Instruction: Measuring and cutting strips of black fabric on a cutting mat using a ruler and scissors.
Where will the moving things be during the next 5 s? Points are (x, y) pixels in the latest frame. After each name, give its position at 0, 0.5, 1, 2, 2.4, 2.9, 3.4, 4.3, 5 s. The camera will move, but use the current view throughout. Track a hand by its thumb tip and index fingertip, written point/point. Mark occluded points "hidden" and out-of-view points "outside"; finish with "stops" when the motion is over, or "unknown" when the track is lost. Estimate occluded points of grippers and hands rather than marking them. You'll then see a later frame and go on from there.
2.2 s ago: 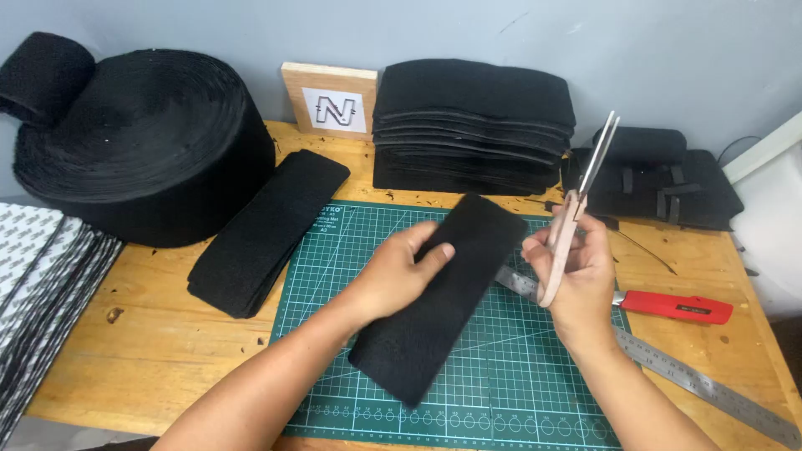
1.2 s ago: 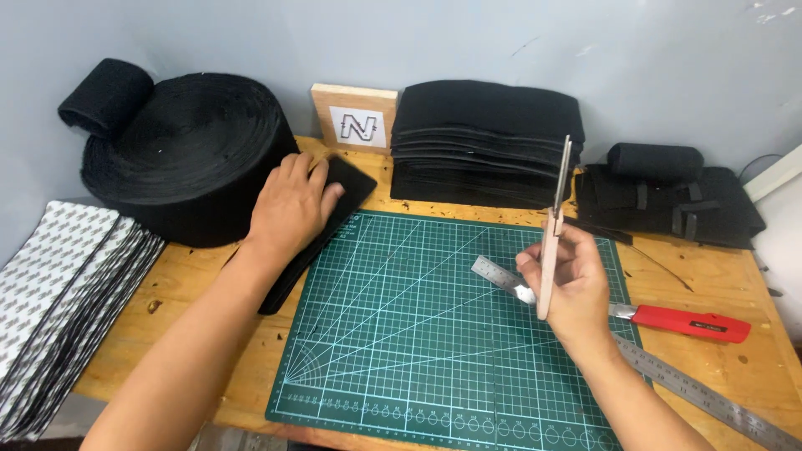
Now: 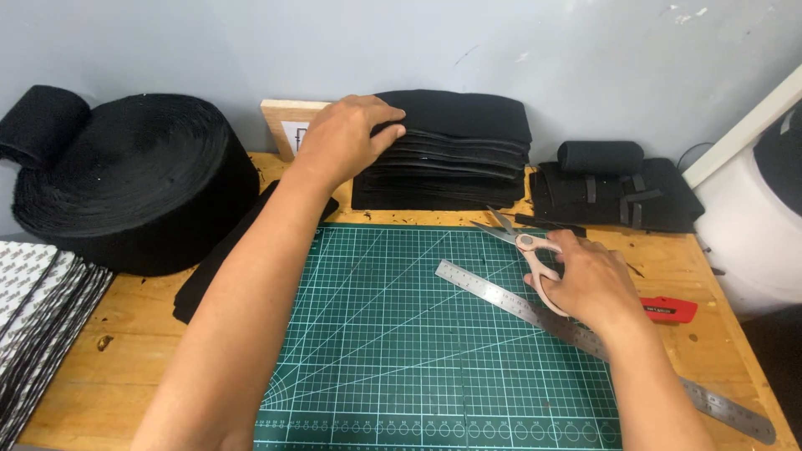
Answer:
black fabric strip: (449, 116) (450, 116) (444, 109) (415, 313) (408, 325) (413, 319) (408, 336) (407, 375) (428, 380)
steel ruler: (586, 341) (586, 341) (586, 341) (586, 341) (586, 341) (586, 341) (586, 341) (586, 339) (552, 330)
left hand: (398, 129)/(401, 119) (421, 131)/(427, 110) (415, 92)/(418, 87) (387, 290)/(396, 281) (388, 303)/(391, 293) (386, 304)/(399, 271) (381, 295)/(384, 260) (427, 385)/(429, 316) (429, 403)/(427, 337)
right hand: (539, 281)/(549, 240) (539, 281)/(545, 236) (523, 274)/(545, 238) (534, 300)/(551, 247) (544, 298)/(547, 250) (447, 328)/(455, 313) (450, 344)/(459, 395) (493, 310)/(504, 298) (475, 293)/(454, 269)

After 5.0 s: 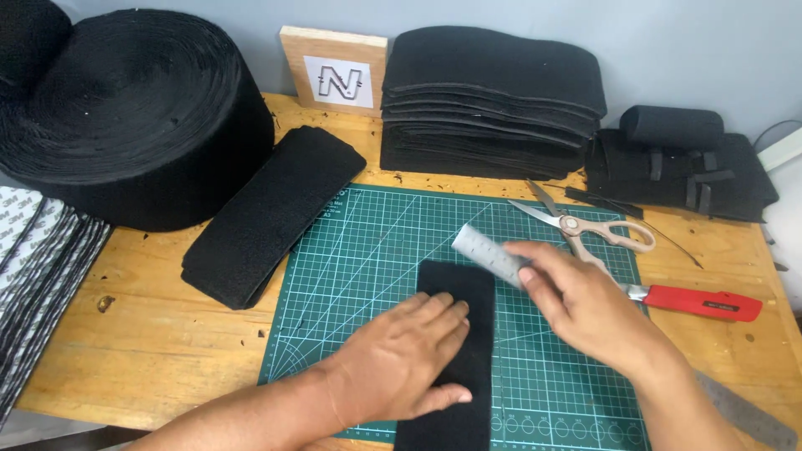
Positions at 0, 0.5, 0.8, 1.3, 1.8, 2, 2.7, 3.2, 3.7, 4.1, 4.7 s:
black fabric strip: (457, 363) (470, 353) (465, 340) (467, 339) (469, 343) (469, 343) (469, 344) (468, 347) (466, 352) (467, 356) (467, 347)
steel ruler: (633, 336) (608, 309) (601, 307) (613, 313) (620, 310) (617, 309) (614, 305) (599, 322) (593, 315) (590, 318) (601, 323)
left hand: (471, 397)/(467, 322) (478, 403)/(454, 337) (456, 331)/(447, 327) (453, 333)/(449, 329) (453, 334)/(449, 328) (453, 334)/(451, 328) (451, 330)/(451, 327) (453, 329)/(451, 326) (453, 345)/(450, 339) stops
right hand: (526, 279)/(502, 249) (496, 314)/(475, 279) (492, 321)/(471, 282) (516, 325)/(509, 286) (516, 324)/(495, 295) (517, 324)/(495, 292) (515, 320)/(492, 292) (523, 329)/(522, 301) (521, 332)/(513, 302) (520, 334)/(516, 302) (524, 341)/(517, 309)

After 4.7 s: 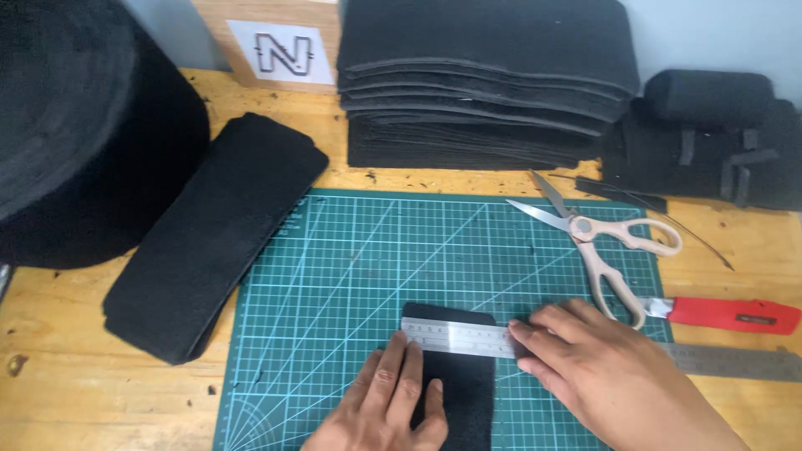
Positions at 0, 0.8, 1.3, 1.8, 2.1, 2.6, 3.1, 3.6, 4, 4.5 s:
black fabric strip: (456, 401) (456, 402) (455, 404) (452, 399) (428, 372) (417, 310) (424, 293) (419, 288) stops
steel ruler: (614, 352) (603, 354) (629, 347) (650, 366) hidden hidden hidden outside outside outside
left hand: (435, 398)/(437, 385) (435, 397)/(435, 384) (440, 385)/(435, 381) outside/(439, 374) (444, 374)/(405, 291) (396, 313)/(395, 259) (393, 327)/(398, 271) (372, 354)/(395, 299) (370, 359)/(396, 298) (373, 369)/(397, 297)
right hand: (522, 372)/(513, 331) (525, 371)/(512, 330) (519, 366)/(511, 327) (521, 355)/(530, 344) (545, 288)/(530, 262) (539, 328)/(516, 274) (512, 391)/(476, 351) (509, 401)/(469, 362) stops

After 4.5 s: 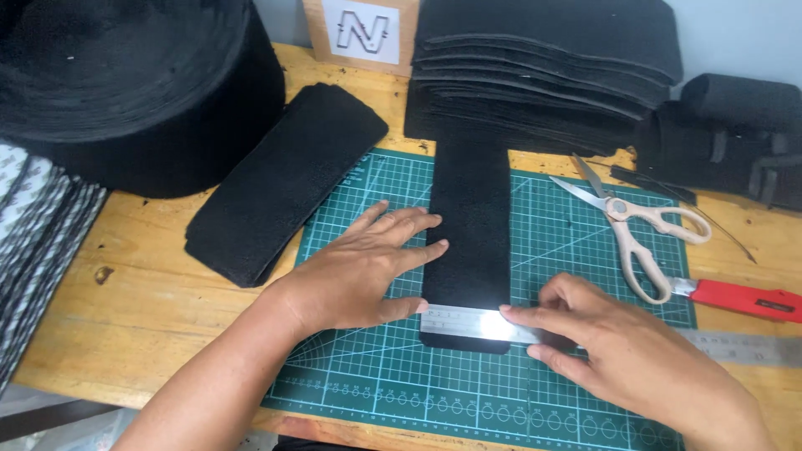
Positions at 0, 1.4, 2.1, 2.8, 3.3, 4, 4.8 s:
black fabric strip: (469, 236) (475, 238) (479, 303) (474, 296) (467, 269) (542, 342) (489, 325)
beige-handled scissors: (617, 208) (617, 208) (617, 208) (620, 215) (662, 210) (639, 280) (598, 280)
steel ruler: (645, 341) (666, 333) outside outside stops
left hand: (420, 307)/(446, 247) (443, 308)/(451, 251) (462, 307)/(452, 285) (460, 223)/(440, 191) (464, 170)/(464, 155) (556, 261)/(562, 261) (548, 250)/(543, 240)
right hand: (539, 355)/(504, 317) (547, 359)/(549, 341) (607, 312)/(605, 297) (617, 243)/(633, 213) (631, 230)/(640, 215) (584, 285)/(567, 255) (547, 277)/(549, 287)

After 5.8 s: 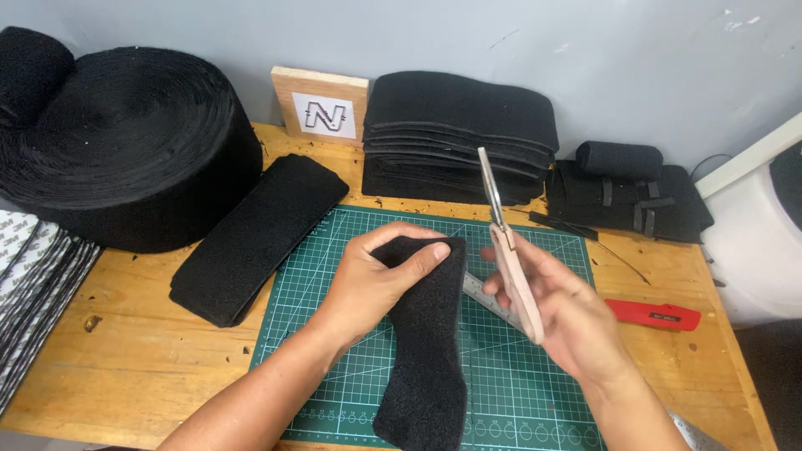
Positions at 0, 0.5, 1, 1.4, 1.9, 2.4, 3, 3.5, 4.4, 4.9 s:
black fabric strip: (426, 338) (429, 339) (436, 343) (435, 343) (435, 343) (434, 344) (433, 344) (431, 344) (424, 345) (407, 347)
beige-handled scissors: (504, 241) (490, 281) (487, 285) (486, 285) (485, 284) (485, 284) (486, 284) (486, 286) (503, 264) (528, 248)
left hand: (446, 251)/(445, 242) (446, 251)/(443, 244) (453, 261)/(455, 253) (455, 263)/(456, 255) (455, 262)/(456, 255) (454, 263)/(455, 256) (456, 263)/(455, 259) (456, 265)/(455, 258) (457, 266)/(454, 258) (458, 277)/(460, 265)
right hand: (528, 317)/(503, 236) (479, 347)/(466, 288) (479, 353)/(467, 281) (476, 353)/(465, 283) (475, 350)/(468, 283) (473, 347)/(468, 285) (476, 349)/(468, 286) (476, 352)/(468, 283) (482, 324)/(486, 269) (501, 301)/(521, 243)

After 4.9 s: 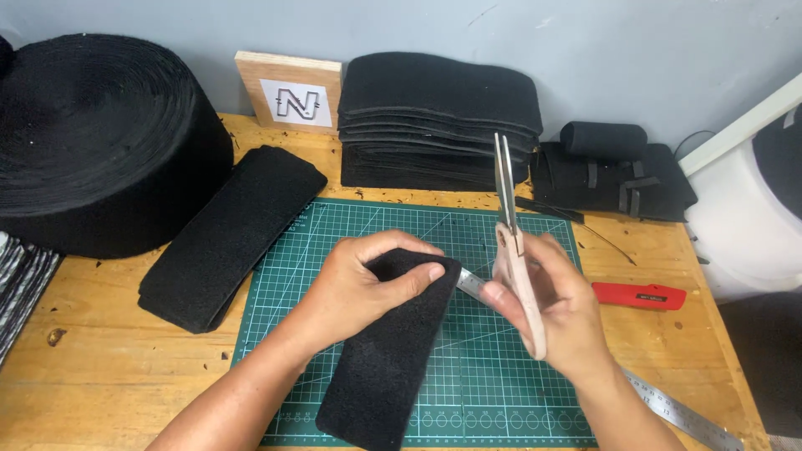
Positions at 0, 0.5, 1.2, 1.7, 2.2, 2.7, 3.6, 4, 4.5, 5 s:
beige-handled scissors: (511, 238) (500, 254) (477, 289) stops
left hand: (439, 272)/(441, 259) (436, 272)/(438, 261) (440, 277)/(436, 276) stops
right hand: (486, 293)/(504, 233) (504, 304)/(491, 250) (488, 351)/(466, 291) stops

